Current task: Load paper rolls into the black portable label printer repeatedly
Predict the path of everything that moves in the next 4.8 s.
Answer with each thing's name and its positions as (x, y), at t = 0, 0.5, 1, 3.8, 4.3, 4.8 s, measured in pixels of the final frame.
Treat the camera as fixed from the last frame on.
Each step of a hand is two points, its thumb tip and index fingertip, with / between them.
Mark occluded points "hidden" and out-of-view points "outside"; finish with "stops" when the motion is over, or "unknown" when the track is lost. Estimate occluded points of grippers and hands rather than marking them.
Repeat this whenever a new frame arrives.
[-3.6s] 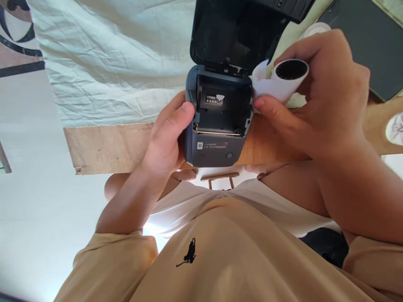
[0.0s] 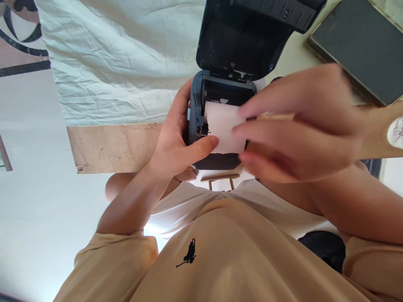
thick white paper roll with small core: (225, 123) hidden hidden hidden hidden (219, 117)
left hand: (225, 140)/(212, 86) (219, 144)/(207, 103) (230, 124)/(220, 98) (147, 58)/(202, 94) unknown

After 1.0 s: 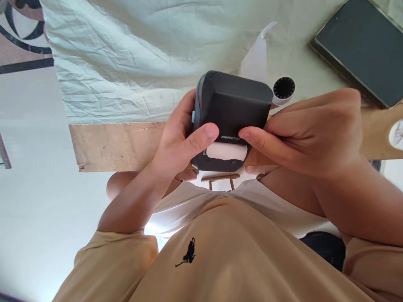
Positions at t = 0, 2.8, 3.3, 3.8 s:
black portable label printer: (230, 120) (225, 113) (224, 115) (223, 117)
left hand: (237, 123)/(224, 98) (154, 57)/(206, 93) unknown
right hand: (241, 125)/(288, 148) (243, 136)/(271, 151) unknown

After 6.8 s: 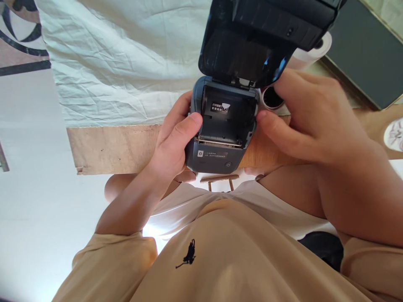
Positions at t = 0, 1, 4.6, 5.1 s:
left hand: (223, 105)/(216, 107) (229, 105)/(215, 104) (232, 119)/(217, 105) (226, 117)/(213, 106)
right hand: (260, 115)/(262, 105) (259, 105)/(259, 90) unknown

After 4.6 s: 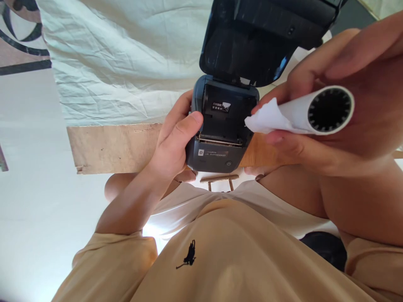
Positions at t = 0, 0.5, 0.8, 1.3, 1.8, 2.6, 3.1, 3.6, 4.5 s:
thin paper roll with wide black core: hidden hidden (248, 113) (239, 101) (226, 123) (224, 127) (225, 128) hidden hidden
left hand: (233, 117)/(218, 104) (227, 115)/(214, 105) (232, 110)/(212, 116) (238, 113)/(213, 111) (237, 115)/(207, 115) (254, 115)/(209, 18) (214, 138)/(207, 80) (217, 149)/(208, 82) (228, 128)/(217, 85)

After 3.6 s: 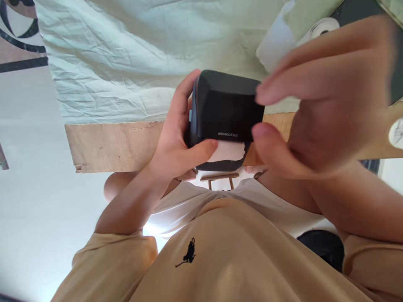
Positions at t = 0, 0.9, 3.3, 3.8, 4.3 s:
left hand: (218, 147)/(209, 78) (231, 125)/(218, 81) unknown

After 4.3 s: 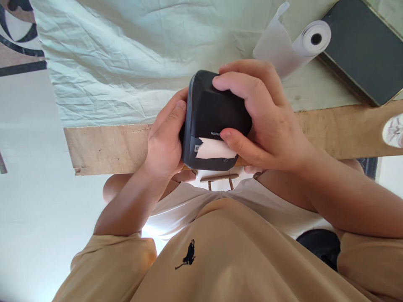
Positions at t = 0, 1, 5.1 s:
right hand: (223, 137)/(205, 87) (223, 137)/(205, 88) (235, 131)/(227, 119)

